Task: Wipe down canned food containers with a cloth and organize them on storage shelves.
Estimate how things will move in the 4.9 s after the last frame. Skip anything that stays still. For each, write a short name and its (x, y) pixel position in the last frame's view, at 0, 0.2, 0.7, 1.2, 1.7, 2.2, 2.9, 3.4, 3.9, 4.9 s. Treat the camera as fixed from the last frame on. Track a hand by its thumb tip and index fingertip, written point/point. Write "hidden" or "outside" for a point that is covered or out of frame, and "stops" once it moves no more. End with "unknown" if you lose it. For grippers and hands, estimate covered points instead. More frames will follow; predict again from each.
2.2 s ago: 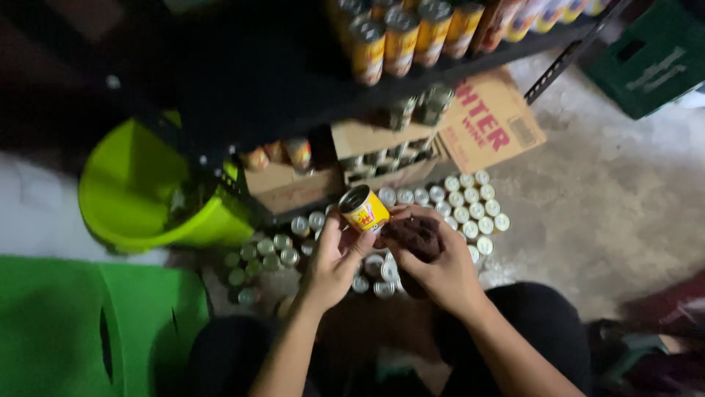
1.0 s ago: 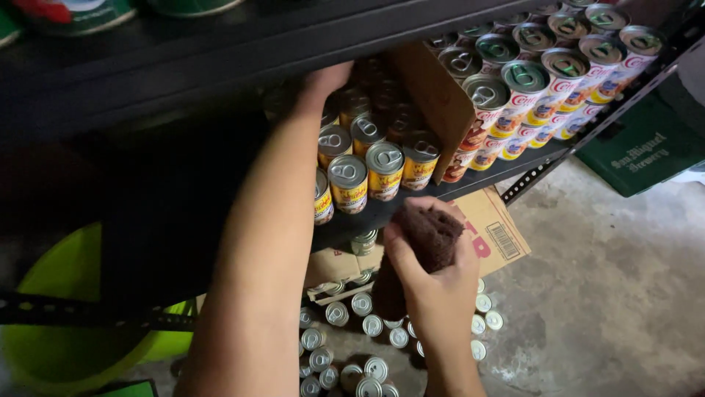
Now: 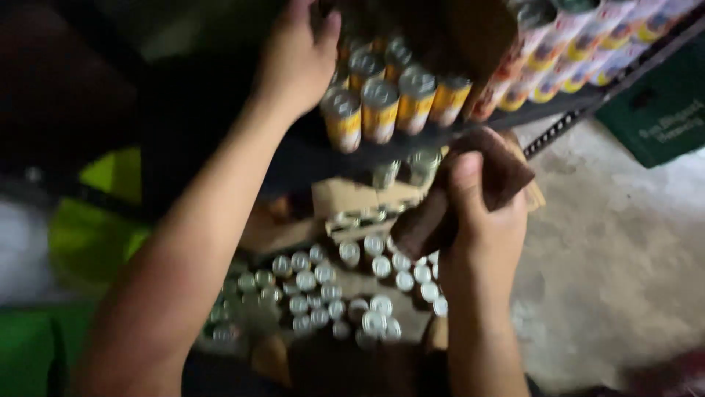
dark brown cloth: (468, 187) (450, 211) (378, 299) (346, 280) (356, 293) (342, 317) (334, 327) (350, 314) (329, 358) (341, 342)
yellow-labelled food can: (305, 282) (305, 282) (305, 282) (293, 288) (321, 272) (339, 297) (330, 324) (340, 316) (331, 305) (313, 300)
left hand: (333, 21)/outside (229, 155)/(209, 129) (310, 305)/(301, 292) (303, 288)/(287, 279) (303, 259)/(314, 255) (315, 278)/(343, 267) (311, 287)/(337, 294) (315, 295)/(345, 293) (296, 287)/(345, 304) (294, 291)/(316, 286)
right hand: (471, 156)/(460, 137) (477, 221)/(469, 200) (388, 287)/(383, 271) (342, 273)/(355, 249) (354, 266)/(353, 265) (312, 318)/(331, 304) (316, 338)/(338, 332) (328, 322)/(347, 308) (305, 389)/(328, 370) (324, 355)/(332, 330)

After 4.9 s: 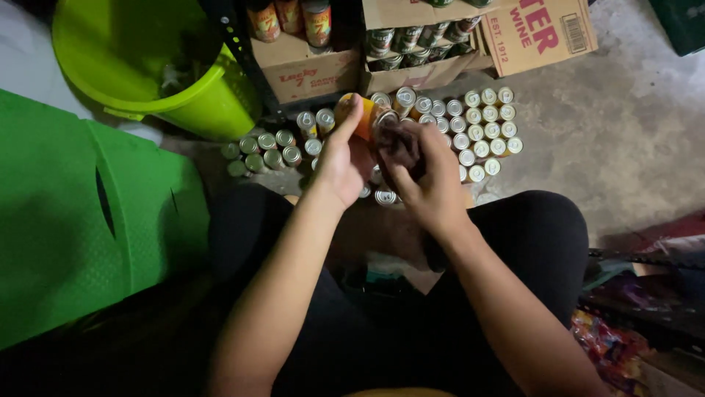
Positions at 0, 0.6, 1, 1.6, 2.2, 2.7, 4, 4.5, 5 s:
dark brown cloth: (401, 147) (414, 141) (421, 141) (407, 142) (393, 142) hidden outside stops
yellow-labelled food can: (367, 117) (363, 113) (338, 99) (369, 125) (360, 114) (297, 96) (416, 46) outside outside
left hand: (355, 95)/(371, 104) (356, 100)/(368, 98) (373, 110)/(336, 73) (381, 125)/(398, 98) (356, 134)/(370, 88) (307, 106)/(304, 91) (425, 84)/(396, 31) outside outside
right hand: (380, 159)/(395, 133) (394, 136)/(419, 148) (408, 141)/(410, 130) (396, 150)/(397, 131) (396, 162)/(384, 132) outside (433, 68)/(442, 1) outside outside

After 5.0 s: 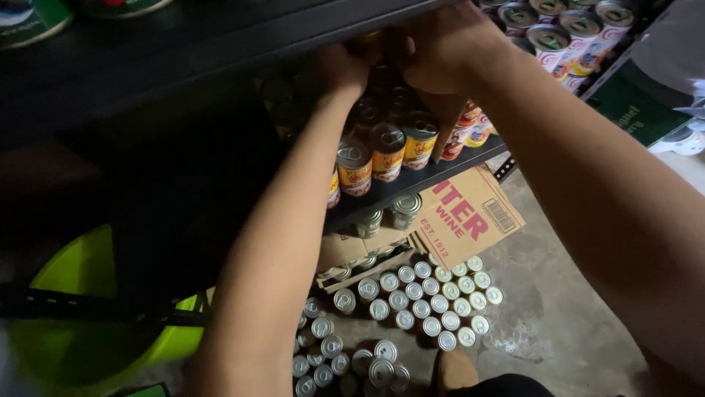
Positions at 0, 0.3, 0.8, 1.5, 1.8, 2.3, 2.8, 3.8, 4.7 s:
dark brown cloth: (237, 256) (237, 256) (237, 256) outside outside outside outside (341, 359) outside
yellow-labelled food can: hidden hidden hidden hidden hidden hidden hidden (312, 362) outside
left hand: (365, 44)/(347, 21) (359, 44)/(343, 29) (242, 178)/(254, 153) (223, 364)/(233, 329) (270, 373)/(269, 346) (277, 376)/(283, 361) (246, 394)/(298, 349) (324, 353)/(308, 356) (286, 370)/(323, 362)
right hand: (407, 51)/(398, 29) (406, 50)/(407, 35) (317, 213)/(302, 207) outside/(228, 356) (262, 386)/(270, 363) (279, 368)/(281, 365) outside/(290, 364) (362, 326)/(346, 313) outside

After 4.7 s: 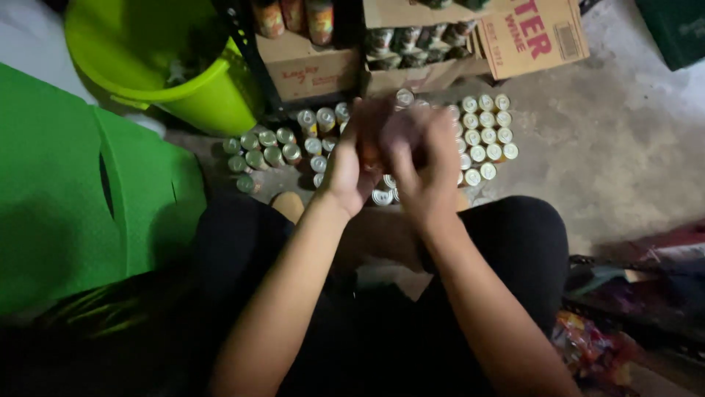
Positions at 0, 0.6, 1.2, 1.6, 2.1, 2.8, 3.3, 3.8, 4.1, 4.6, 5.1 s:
dark brown cloth: (397, 130) (397, 105) (384, 120) (394, 122) (361, 155) (379, 144) (399, 128) (407, 141) (401, 133) (386, 142) (407, 125)
yellow-labelled food can: (371, 149) (364, 139) (365, 137) (363, 139) (367, 116) (343, 107) (345, 108) (340, 100) (361, 107) (363, 115) (363, 120)
left hand: (357, 95)/(388, 107) (344, 108)/(365, 113) (342, 100)/(384, 97) (332, 101)/(373, 105) (342, 105)/(360, 105) (334, 96)/(367, 100) (344, 109)/(358, 103) (369, 117)/(331, 73) (376, 134)/(365, 90) (367, 136)/(367, 98) (359, 146)/(369, 102)
right hand: (388, 133)/(394, 123) (392, 115)/(398, 115) (378, 138)/(393, 121) (380, 135)/(402, 126) (351, 171)/(373, 152) (362, 154)/(377, 120) (384, 130)/(409, 133) (388, 141)/(399, 120) (391, 148)/(401, 117) (379, 157)/(381, 128) (395, 137)/(400, 113)

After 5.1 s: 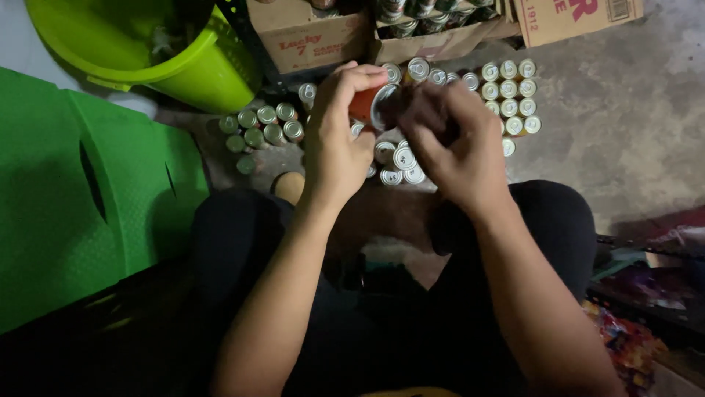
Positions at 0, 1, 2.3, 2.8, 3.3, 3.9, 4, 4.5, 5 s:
dark brown cloth: (425, 112) (484, 106) outside outside outside (518, 96) (501, 94) (494, 76) (436, 103)
yellow-labelled food can: (372, 106) (371, 82) outside outside outside outside hidden hidden hidden
left hand: (367, 133)/(380, 83) (400, 114)/(363, 56) outside outside outside outside outside (333, 152)/(324, 143) (340, 133)/(317, 127)
right hand: (410, 126)/(417, 97) (480, 85)/(467, 82) outside outside outside (561, 63)/(522, 78) (553, 68)/(514, 97) (524, 80)/(494, 73) (464, 94)/(437, 93)

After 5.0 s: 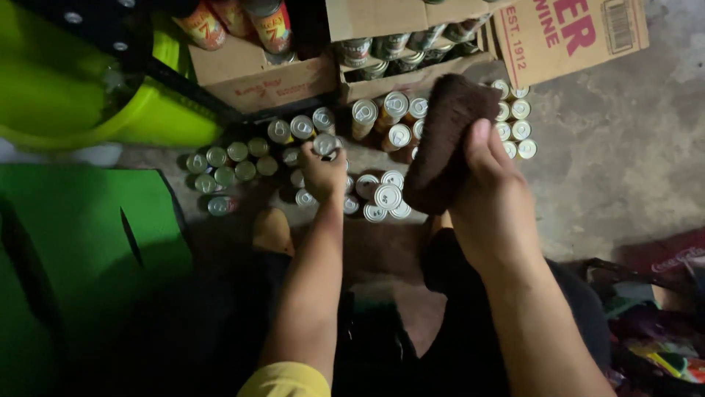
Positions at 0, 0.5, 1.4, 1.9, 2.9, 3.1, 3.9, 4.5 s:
dark brown cloth: (446, 141) (404, 143) (360, 210) (395, 171) (420, 145) (372, 204) (408, 173) (389, 191)
yellow-labelled food can: (325, 148) (346, 121) (373, 146) (371, 176) (369, 176) (367, 143) (335, 140) (349, 135)
left hand: (341, 150)/(316, 145) (338, 82)/(357, 97) (336, 117)/(386, 130) (332, 110)/(381, 107) (341, 136)/(384, 128) (340, 141)/(348, 98) (314, 119)/(352, 116) (332, 132)/(366, 132)
right hand: (479, 134)/(446, 129) (390, 151)/(411, 131) (338, 233)/(362, 191) (387, 184)/(406, 164) (405, 154)/(435, 140) (354, 228)/(364, 217) (395, 173)/(416, 162) (383, 214)/(390, 178)

